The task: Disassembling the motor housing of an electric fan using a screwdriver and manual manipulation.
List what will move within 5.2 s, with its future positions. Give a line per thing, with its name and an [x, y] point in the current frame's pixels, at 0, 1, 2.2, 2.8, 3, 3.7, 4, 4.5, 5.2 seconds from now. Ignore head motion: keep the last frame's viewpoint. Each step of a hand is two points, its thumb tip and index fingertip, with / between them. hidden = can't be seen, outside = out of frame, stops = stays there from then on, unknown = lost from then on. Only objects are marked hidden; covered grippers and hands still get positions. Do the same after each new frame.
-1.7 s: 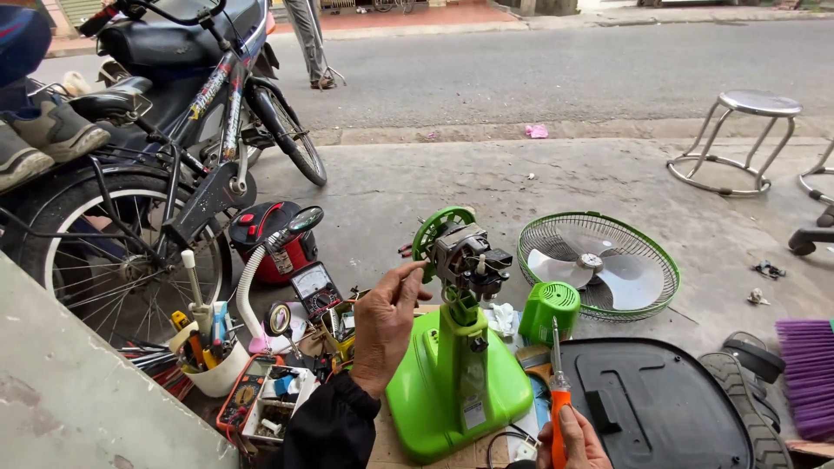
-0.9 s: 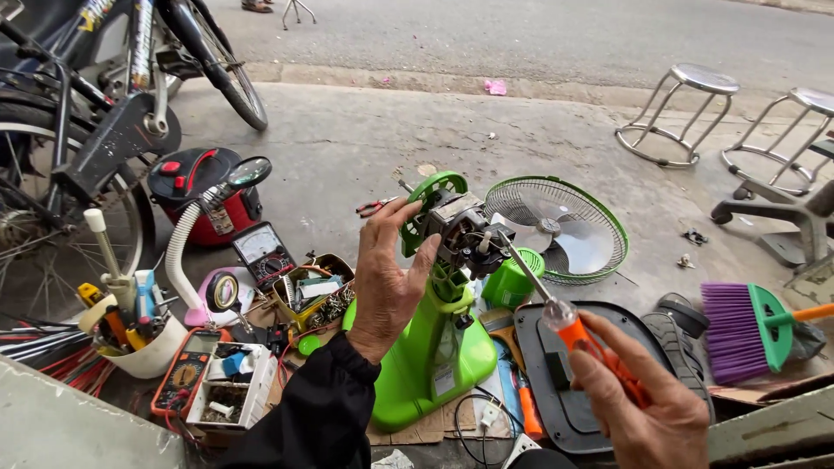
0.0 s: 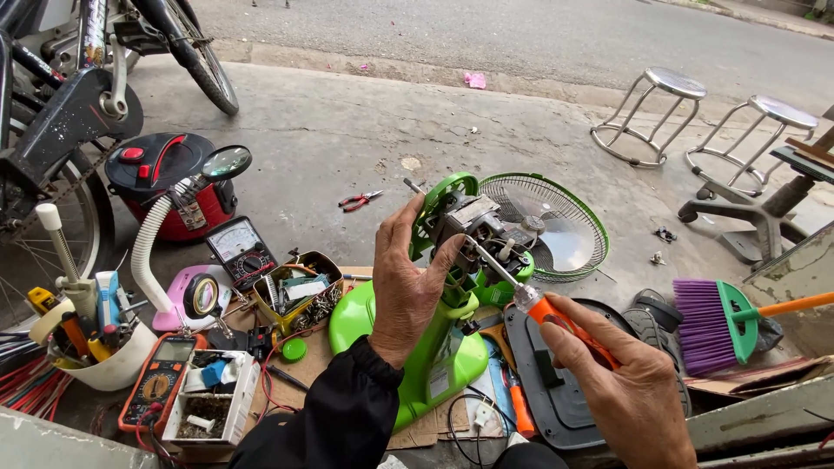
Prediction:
orange-handled screwdriver: [540, 307] [538, 311] [538, 306] [539, 309] [538, 307] [530, 316] [539, 311] [546, 315] [534, 390]
green fan body with motor: [438, 326] [434, 325] [435, 324] [432, 325] [434, 323] [433, 323] [435, 319] [438, 318] [458, 310]
left hand: [466, 244]/[424, 198] [460, 241]/[423, 197] [458, 242]/[423, 198] [436, 206]/[434, 189] [437, 203]/[436, 187] [437, 200]/[436, 188] [437, 208]/[437, 190] [442, 206]/[442, 190] [450, 205]/[451, 185]
right hand: [550, 341]/[552, 300] [549, 340]/[556, 304] [555, 327]/[549, 296] [553, 304]/[526, 317] [547, 310]/[527, 314] [547, 305]/[516, 331] [557, 301]/[521, 328] [567, 311]/[535, 333] [539, 400]/[539, 400]

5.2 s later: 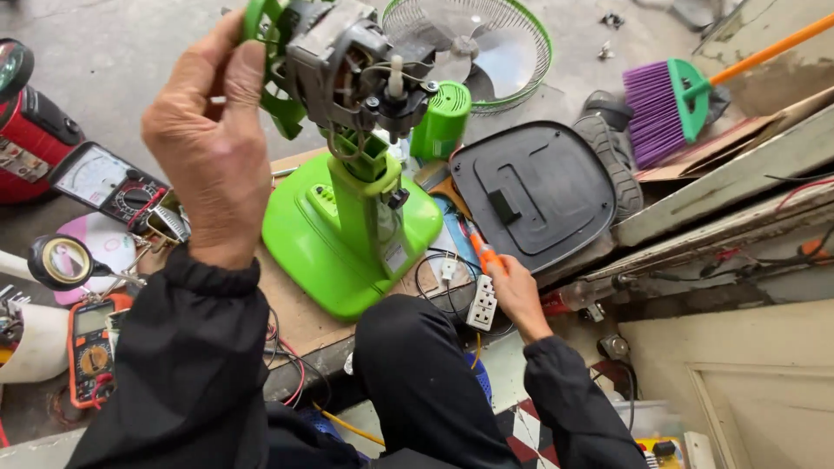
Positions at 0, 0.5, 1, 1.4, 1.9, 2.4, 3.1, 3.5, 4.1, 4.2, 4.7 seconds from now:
orange-handled screwdriver: [485, 253] [461, 245] [450, 254] stops
green fan body with motor: [362, 202] [374, 198] [361, 219] [339, 221] [351, 211] stops
left hand: [259, 49]/[243, 8] [272, 49]/[264, 15] [248, 74]/[228, 32] [207, 93]/[191, 49] [99, 170]/[167, 185] outside [193, 366]/[199, 349] [188, 359]/[191, 363] [174, 343]/[178, 325] [162, 325]/[172, 309] [284, 252]/[277, 216]
right hand: [490, 263]/[491, 261] [463, 253]/[470, 246] [450, 225]/[452, 214] [379, 268]/[394, 269] [376, 274]/[394, 275] [396, 263]/[412, 256] [416, 265]/[432, 259] [423, 266]/[437, 262] [415, 260]/[426, 258] [431, 232]/[436, 230] [539, 293]/[535, 284]

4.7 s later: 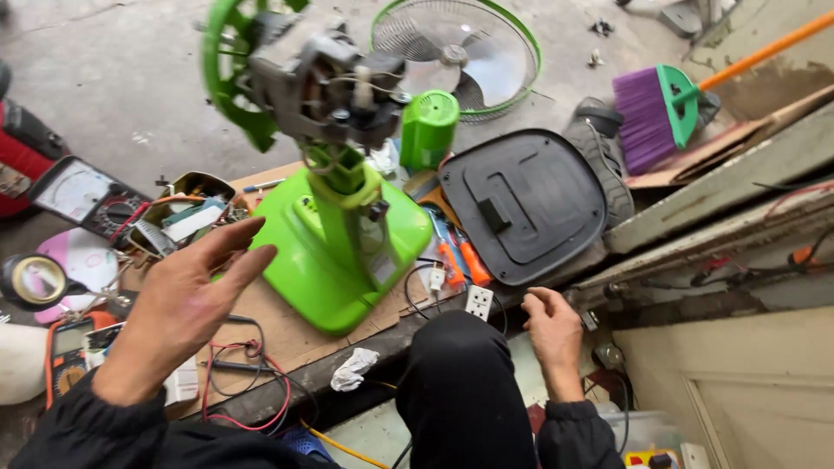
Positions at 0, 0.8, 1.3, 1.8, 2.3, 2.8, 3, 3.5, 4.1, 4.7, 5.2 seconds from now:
orange-handled screwdriver: [447, 258] [447, 258] [447, 258] [447, 258] [447, 258] [447, 258] [447, 258] [440, 245] [452, 239] stops
green fan body with motor: [345, 221] [339, 213] [345, 212] [349, 208] [345, 214] [348, 217] [346, 219] [325, 232] [336, 219] [335, 184] [339, 162]
black plastic base plate: [524, 206] [518, 210] [580, 163] stops
orange-handled screwdriver: [473, 262] [473, 262] [473, 262] [473, 262] [473, 262] [473, 262] [473, 262] [457, 228] [467, 241] [481, 256] [481, 256]
orange-handled knife: hidden hidden [512, 226] [508, 217] [505, 222] [523, 244] [514, 248] stops
left hand: [265, 260]/[260, 224] [363, 234]/[328, 165] [366, 231]/[335, 160] [366, 227]/[348, 178] [362, 232]/[345, 187] [361, 238]/[344, 192] [356, 234]/[340, 191] [330, 253]/[306, 208] [348, 235]/[324, 185] [343, 191]/[314, 131] [344, 169]/[315, 90]
right hand: [532, 299]/[529, 290] [546, 266]/[541, 272] [590, 205]/[586, 209] [508, 240]/[507, 236] [498, 240]/[501, 236] [477, 242]/[480, 237] [487, 239]/[493, 238] [445, 243]/[448, 229] [483, 236]/[486, 230] [500, 242]/[504, 243] [515, 229]/[520, 222]

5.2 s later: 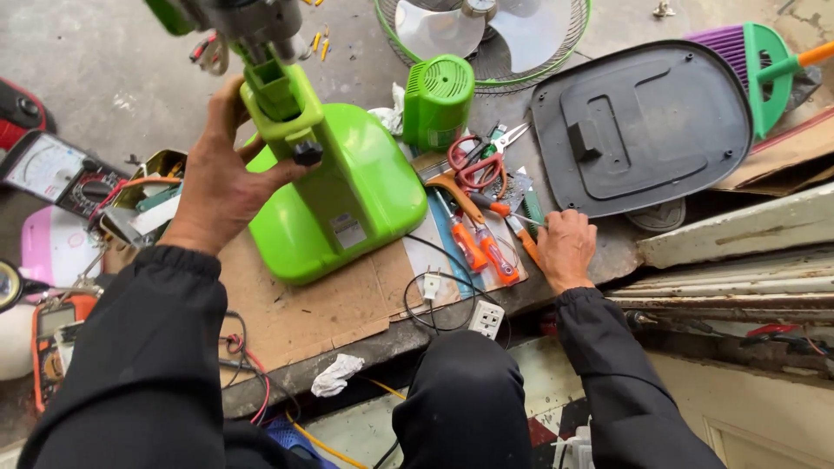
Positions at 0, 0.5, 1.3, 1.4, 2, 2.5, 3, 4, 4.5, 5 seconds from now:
green fan body with motor: [310, 163] [289, 172] stops
yellow tin of screws and parts: [146, 206] [146, 206] [146, 206] [146, 206] [146, 206] [146, 206] [146, 206] [146, 206] [162, 219] [100, 161]
short grey wire piece: [528, 220] [507, 237] [455, 279] [413, 354] [316, 369] [315, 349] [295, 317] [297, 321] [296, 329] [290, 330]
left hand: [310, 176]/[259, 77] [223, 218]/[147, 134] [256, 401]/[312, 326] [241, 389]/[290, 346] [231, 367]/[254, 354] [217, 344]/[236, 345] [131, 273]/[140, 269] [138, 232]/[159, 236] [158, 246]/[164, 240] [102, 202]/[105, 199]
right hand: [540, 228]/[547, 220] [508, 238]/[518, 242] [472, 314]/[470, 295] [429, 351]/[425, 334] [312, 390]/[307, 333] [279, 351]/[270, 339] [264, 329]/[255, 319] [271, 329]/[266, 319] [275, 331]/[272, 324] [272, 333]/[264, 321]

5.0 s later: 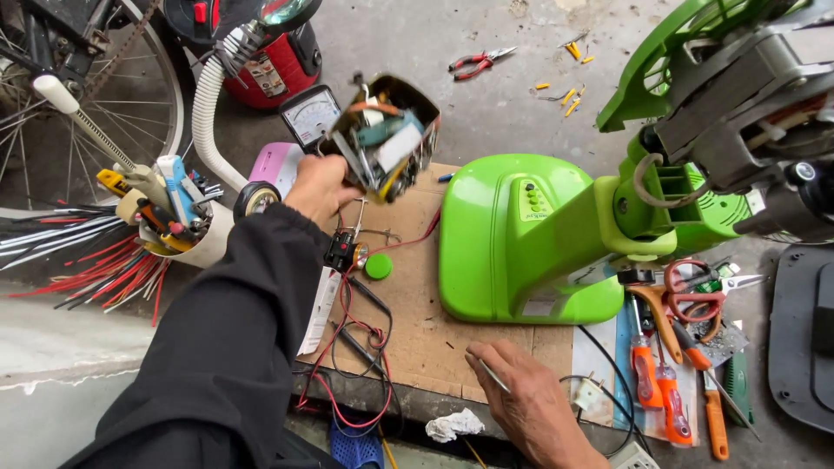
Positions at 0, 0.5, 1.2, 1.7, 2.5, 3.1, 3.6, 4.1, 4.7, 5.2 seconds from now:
green fan body with motor: [584, 234] [584, 234] [584, 234] [584, 234] [584, 234] [584, 234] [584, 234] [591, 235] [592, 238] [593, 254]
yellow tin of screws and parts: [382, 137] [398, 116] [419, 102] [418, 117] stops
metal forceps: hidden hidden hidden [366, 201] [500, 307] [638, 430] [812, 318] [824, 265] outside outside
short grey wire piece: [494, 375] [495, 404] [501, 370] [484, 336] [499, 361] [499, 361] [499, 361] hidden hidden hidden
left hand: [345, 163]/[344, 160] [396, 153]/[382, 151] [402, 130]/[403, 136] [376, 226]/[368, 209] [462, 300]/[453, 298] [606, 408]/[581, 403] [673, 179]/[655, 127] [643, 281]/[574, 181] [618, 275]/[594, 208] [636, 284]/[587, 228]
right hand: [473, 368]/[470, 352] [479, 385]/[479, 376] [497, 375]/[502, 370] [513, 353]/[523, 354] [520, 354]/[529, 320] [632, 458]/[665, 414] [764, 422]/[817, 372] outside/[748, 354] outside/[802, 329] outside/[811, 349]

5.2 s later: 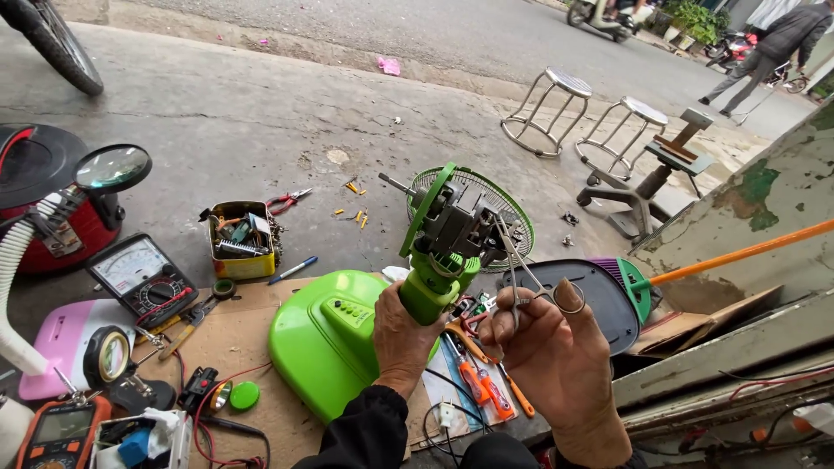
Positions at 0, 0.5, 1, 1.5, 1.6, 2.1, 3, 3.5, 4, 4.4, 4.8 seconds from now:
metal forceps: [513, 259] [510, 262] [514, 257] [503, 261] [503, 261] [505, 257] [498, 254] [507, 257] [505, 251] [501, 250] [516, 304]
right hand: [567, 286]/[503, 299] [561, 284]/[499, 294] [563, 280]/[498, 285] [550, 276]/[487, 282] [550, 277]/[487, 283] [552, 274]/[488, 281] [530, 274]/[480, 280] [553, 280]/[489, 292] [552, 259]/[488, 274] [541, 263]/[481, 276] [538, 347]/[488, 342]

